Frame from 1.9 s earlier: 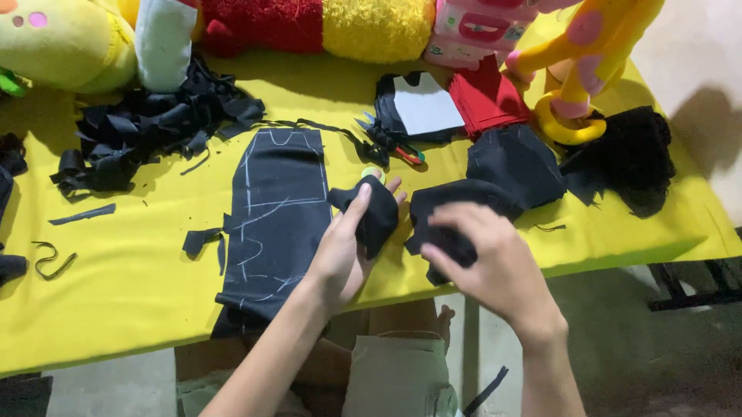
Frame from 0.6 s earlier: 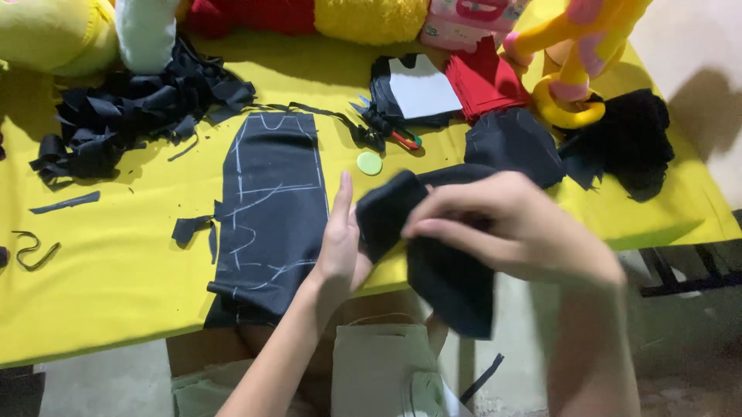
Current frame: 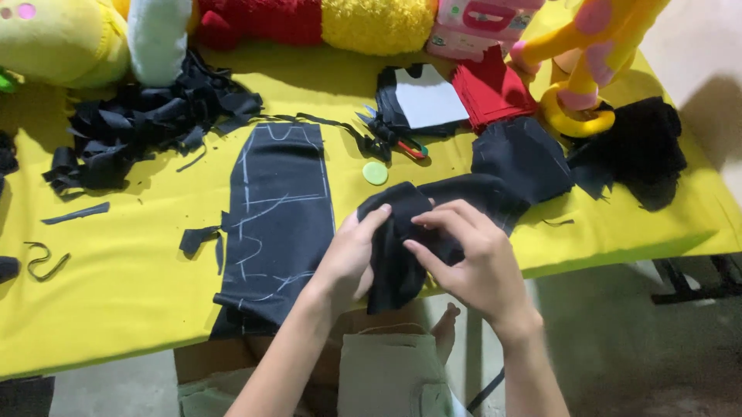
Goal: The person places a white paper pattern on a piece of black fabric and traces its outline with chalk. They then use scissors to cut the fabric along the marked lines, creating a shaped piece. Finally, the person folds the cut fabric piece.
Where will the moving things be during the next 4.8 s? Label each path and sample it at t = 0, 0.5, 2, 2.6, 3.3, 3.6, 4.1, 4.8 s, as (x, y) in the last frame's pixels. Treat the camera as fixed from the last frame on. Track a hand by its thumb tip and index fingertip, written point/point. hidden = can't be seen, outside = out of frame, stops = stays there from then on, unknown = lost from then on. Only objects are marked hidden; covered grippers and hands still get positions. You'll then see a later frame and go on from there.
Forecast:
stack of black fabric cutouts: (388, 214) (383, 203) (376, 228) (395, 223) (404, 216) (395, 208) (382, 204) (383, 205)
black fabric cutout: (400, 257) (395, 249) (393, 231) (400, 220) hidden hidden hidden hidden
black fabric cutout: hidden hidden hidden hidden hidden (449, 235) (445, 224) (457, 215)
left hand: (383, 209)/(402, 204) (381, 204)/(403, 197) (356, 183)/(409, 198) (389, 188)/(395, 192) (388, 189)/(400, 186) (376, 181)/(391, 181) (351, 172)/(377, 171) (351, 182)/(388, 175)
right hand: (415, 247)/(416, 222) (421, 238)/(432, 220) (404, 198)/(394, 185) (417, 191)/(413, 159) (427, 203)/(429, 170) (429, 209)/(434, 185) (427, 247)/(430, 222) (492, 191)/(472, 198)

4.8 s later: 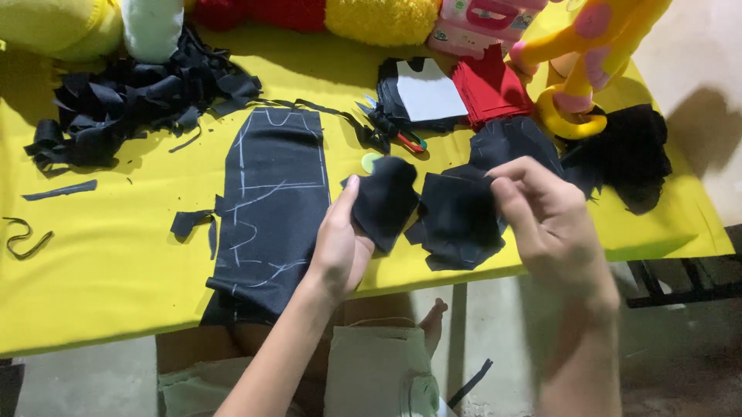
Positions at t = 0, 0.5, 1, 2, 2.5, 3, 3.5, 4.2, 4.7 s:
stack of black fabric cutouts: (384, 202) (378, 216) (387, 205) (390, 212) (394, 205) (388, 203) (384, 195) (378, 210) (385, 210)
black fabric cutout: (459, 214) (389, 225) (392, 228) (395, 210) hidden hidden hidden hidden hidden
black fabric cutout: hidden hidden hidden hidden hidden (454, 208) (456, 214) (397, 196) (399, 198)
left hand: (352, 177)/(390, 173) (340, 172)/(389, 174) (361, 175)/(389, 181) (393, 192)/(397, 182) (382, 182)/(388, 181) (374, 175)/(380, 176) (366, 177)/(384, 171) (363, 182)/(391, 179) (377, 187)/(386, 181)
right hand: (495, 191)/(475, 197) (399, 191)/(408, 162) (422, 202)/(413, 199) (404, 161)/(398, 150) (411, 165)/(418, 146) (444, 243)/(441, 235) (480, 192)/(473, 187) (411, 194)/(402, 141) (415, 202)/(415, 179)

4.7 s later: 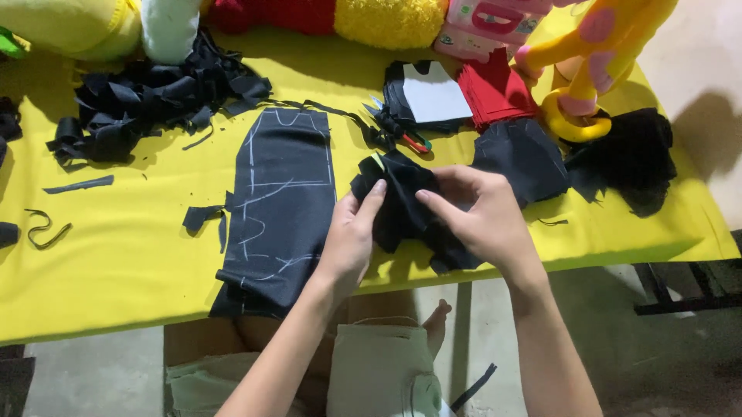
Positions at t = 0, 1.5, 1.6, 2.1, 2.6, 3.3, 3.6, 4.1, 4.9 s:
stack of black fabric cutouts: (392, 208) (391, 203) (394, 203) (392, 212) (386, 217) (381, 199) (378, 199) (396, 216) (401, 222)
black fabric cutout: hidden (463, 212) (462, 214) (414, 201) (392, 211) hidden hidden hidden hidden
black fabric cutout: hidden hidden hidden (461, 231) (461, 231) (461, 231) (447, 196) (438, 201) (438, 201)
left hand: (384, 186)/(393, 180) (363, 184)/(376, 151) (368, 185)/(380, 155) (378, 179)/(389, 152) (345, 173)/(384, 159) (364, 180)/(336, 144) (358, 182)/(335, 139) (391, 200)/(414, 184) (397, 190)/(404, 187)
right hand: (422, 200)/(422, 178) (461, 213)/(456, 197) (451, 211)/(451, 197) (446, 185)/(455, 184) (386, 160)/(403, 164) (431, 164)/(442, 158) (432, 224)/(433, 210) (454, 199)/(446, 199) (466, 174)/(462, 172)

